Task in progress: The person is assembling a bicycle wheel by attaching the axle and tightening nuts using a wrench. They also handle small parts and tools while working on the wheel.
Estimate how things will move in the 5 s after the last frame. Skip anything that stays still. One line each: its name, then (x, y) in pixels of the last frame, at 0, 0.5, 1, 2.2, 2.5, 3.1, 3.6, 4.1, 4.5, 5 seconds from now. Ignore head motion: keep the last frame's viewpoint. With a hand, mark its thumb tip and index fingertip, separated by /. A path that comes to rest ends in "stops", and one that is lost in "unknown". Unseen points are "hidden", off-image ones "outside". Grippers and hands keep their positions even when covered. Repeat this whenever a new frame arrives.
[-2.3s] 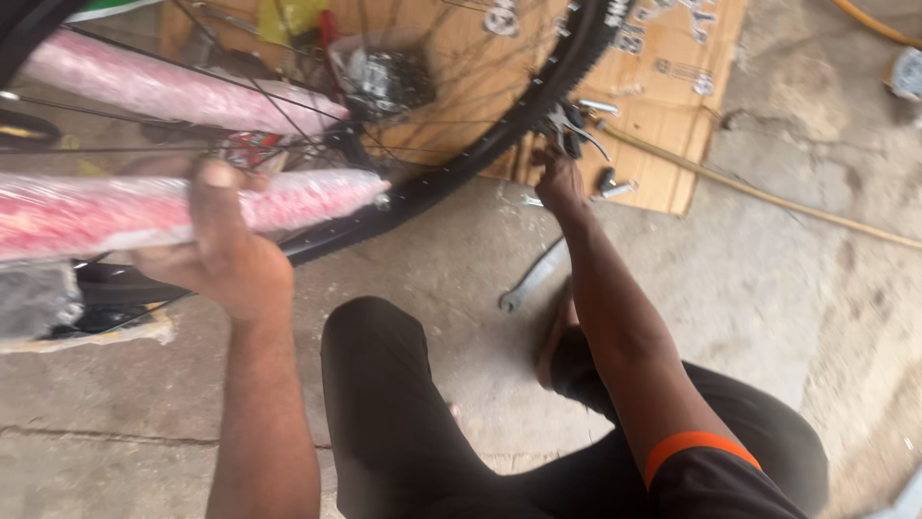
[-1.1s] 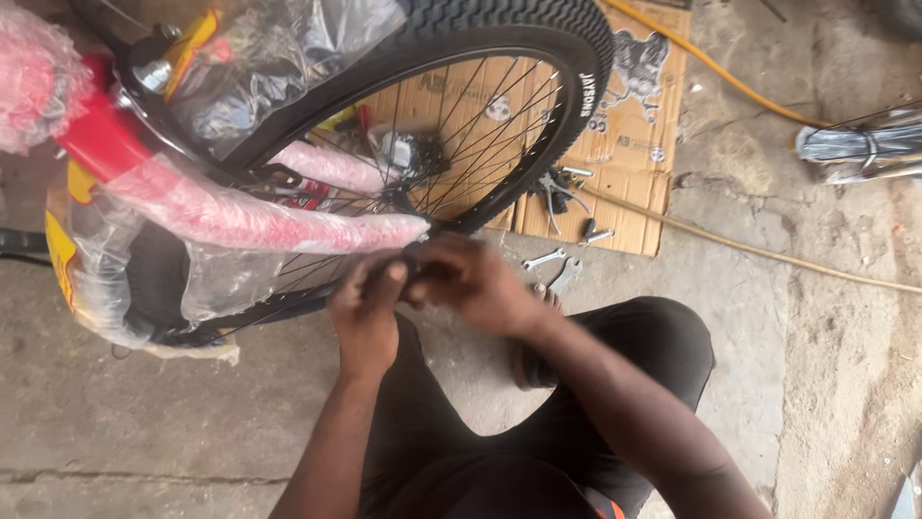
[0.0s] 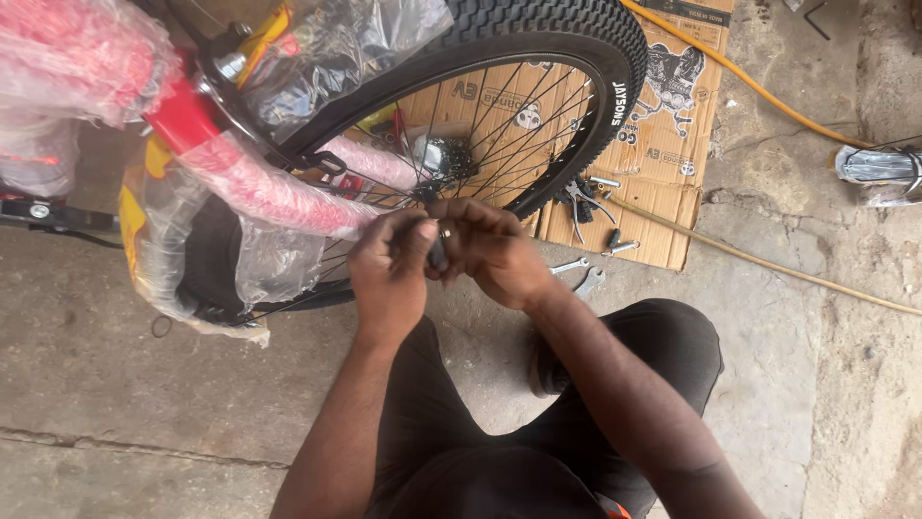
black brake pad: (436, 251) (436, 250) (436, 243) hidden hidden hidden (381, 182) (379, 181) (381, 184) (374, 174)
left hand: (433, 227)/(433, 222) (430, 220)/(430, 215) (433, 217)/(428, 213) (370, 180)/(343, 179) (368, 174)/(344, 174) (367, 163)/(351, 170) (363, 167)/(344, 173) (370, 172)/(351, 179) (372, 170)/(356, 175) (375, 184)/(355, 181)
right hand: (459, 236)/(433, 215) (451, 226)/(428, 217) (447, 209)/(424, 216) (378, 146)/(374, 148) (380, 143)/(383, 139) (381, 139)/(388, 141) (378, 140)/(390, 144) stops

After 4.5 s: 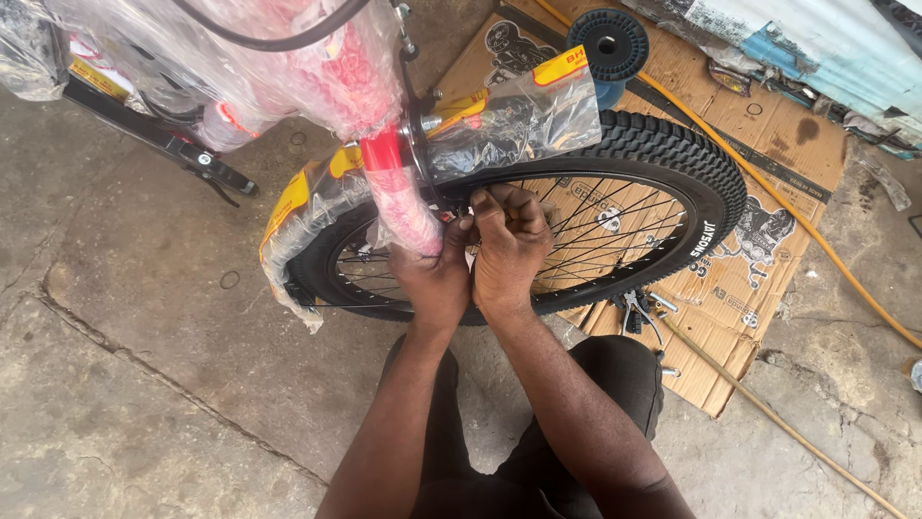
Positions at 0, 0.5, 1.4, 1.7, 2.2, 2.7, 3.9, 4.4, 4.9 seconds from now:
black brake pad: (467, 231) (465, 220) hidden hidden (441, 295) (427, 260) (493, 258) (532, 300) (569, 367)
left hand: (464, 217)/(449, 216) (462, 229)/(447, 221) (464, 240)/(442, 221) (433, 288)/(411, 272) (456, 308)/(448, 291) (442, 266)/(428, 236) (500, 264)/(502, 236) (540, 302)/(545, 276) (568, 378)/(574, 350)
right hand: (484, 198)/(489, 199) (483, 199)/(491, 204) (489, 202)/(494, 209) (505, 211)/(508, 224) (474, 288)/(470, 294) (460, 306)/(464, 290) (657, 358)/(646, 369) (732, 250)/(723, 262) (541, 253)/(555, 258)

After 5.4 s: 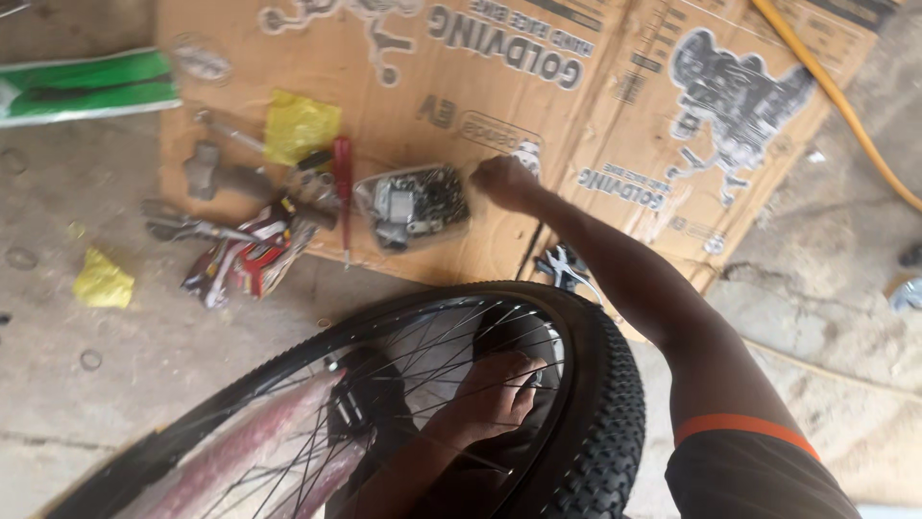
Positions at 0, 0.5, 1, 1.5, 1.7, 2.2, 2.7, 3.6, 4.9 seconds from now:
black brake pad: (530, 379) (540, 357) (549, 338) (540, 304) (546, 312) (549, 309) (579, 314) (596, 305) (562, 316)
clear plastic tub of nuts and bolts: (415, 205) (584, 172) (577, 153) (577, 161) (577, 161) (577, 161) (577, 161) (579, 164) (614, 186)
left hand: (533, 386)/(542, 366) (555, 384)/(563, 363) (549, 353)/(548, 327) (545, 313)/(543, 292) (554, 324)/(551, 304) (560, 317)/(557, 299) (583, 325)/(584, 308) (601, 315)/(603, 296) (569, 324)/(568, 309)
right hand: (471, 183)/(470, 181) (590, 223)/(577, 242) (565, 188)/(567, 194) (585, 192)/(581, 193) (557, 187)/(550, 187) (597, 184)/(595, 169) (570, 192)/(567, 186) (588, 194)/(588, 185) (567, 215)/(561, 206)

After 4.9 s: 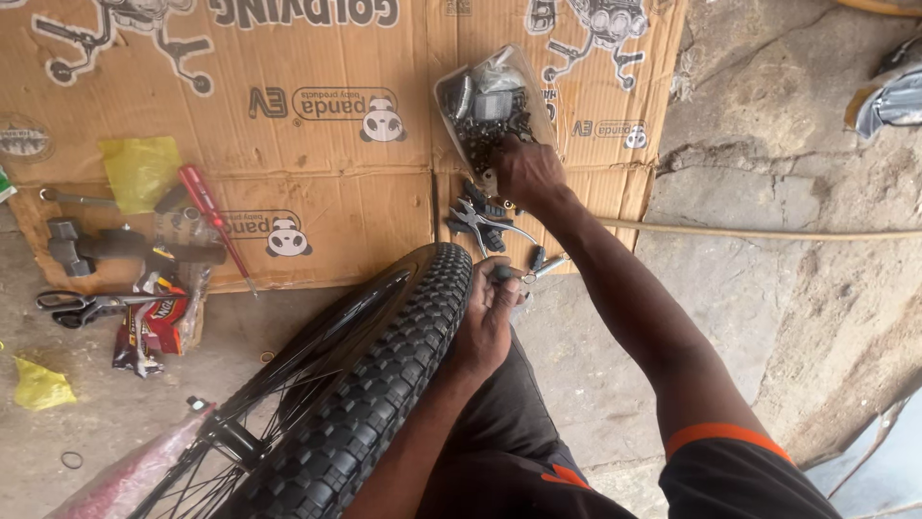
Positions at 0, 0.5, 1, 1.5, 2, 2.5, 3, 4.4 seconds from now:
black brake pad: (504, 272) (500, 273) (492, 286) (501, 412) (480, 410) (481, 405) (495, 411) (489, 378)
left hand: (510, 279)/(511, 263) (507, 280)/(509, 264) (499, 300)/(500, 269) (516, 429)/(511, 383) (498, 428)/(492, 385) (479, 429)/(490, 361) (506, 432)/(504, 381) (501, 404)/(500, 346)
right hand: (494, 166)/(487, 158) (478, 147)/(461, 135) (529, 223)/(530, 228) (554, 390)/(551, 371) (514, 403)/(516, 392) (572, 337)/(530, 359) (550, 423)/(534, 422) (515, 406)/(508, 346)

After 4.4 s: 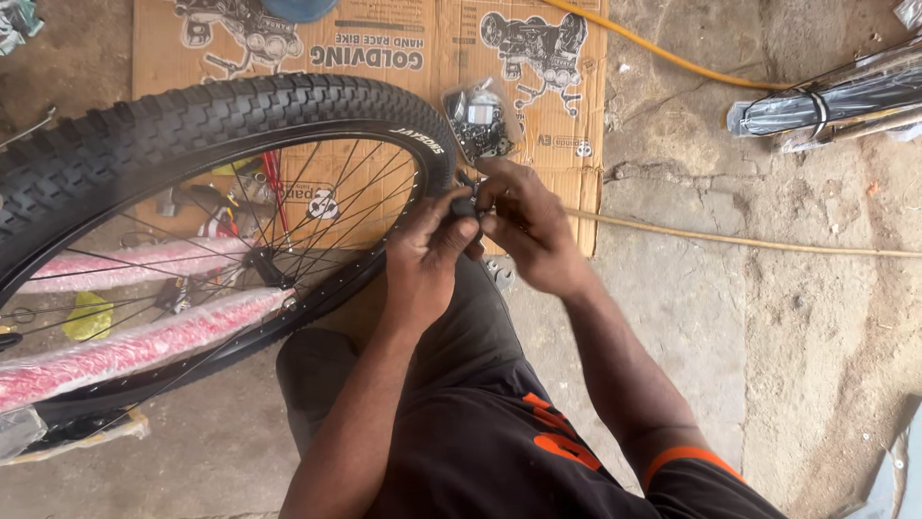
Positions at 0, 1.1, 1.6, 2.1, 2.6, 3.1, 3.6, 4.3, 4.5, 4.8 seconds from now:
black brake pad: (464, 209) (441, 202) (438, 241) (428, 249) (393, 246) (367, 253) hidden hidden hidden (338, 293)
small silver wrench: hidden hidden (483, 260) (457, 258) (429, 256) (390, 253) (364, 273) (413, 251) (394, 267) (392, 281)
left hand: (472, 222)/(472, 189) (442, 213)/(447, 184) (434, 232)/(440, 220) (408, 229)/(428, 238) (361, 216)/(400, 235) (335, 214)/(373, 237) (289, 227)/(318, 223) (385, 264)/(398, 262) (333, 280)/(353, 276) (291, 273)/(337, 278)
right hand: (480, 215)/(476, 174) (460, 196)/(444, 173) (475, 198)/(470, 190) (481, 281)/(476, 269) (486, 250)/(481, 251) (403, 255)/(402, 239) (386, 318)/(379, 281) (408, 183)/(408, 203) (412, 228)/(414, 231) (421, 274)/(406, 271)

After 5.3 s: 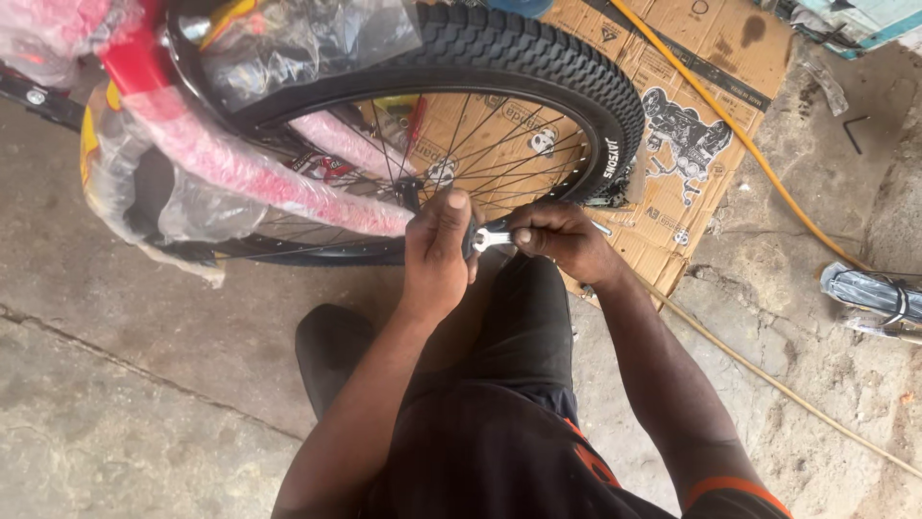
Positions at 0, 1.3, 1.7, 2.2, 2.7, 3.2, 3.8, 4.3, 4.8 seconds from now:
black brake pad: (470, 238) (453, 250) (472, 261) (452, 226) (453, 230) (443, 222) (368, 103) (360, 94) (371, 99)
small silver wrench: (507, 238) (480, 255) (492, 267) (592, 206) (522, 259) (501, 266) (499, 279) (528, 275) (552, 292)
left hand: (455, 196)/(476, 227) (435, 201)/(467, 243) (456, 219)/(477, 252) (431, 186)/(458, 204) (432, 203)/(456, 193) (421, 217)/(435, 186) (349, 119)/(354, 101) (330, 115)/(329, 94) (347, 120)/(351, 98)
right hand: (518, 235)/(509, 239) (497, 254)/(500, 271) (506, 263)/(504, 282) (573, 189)/(548, 223) (503, 251)/(483, 270) (493, 261)/(489, 266) (493, 267)/(490, 270) (532, 270)/(521, 268) (547, 270)/(529, 257)

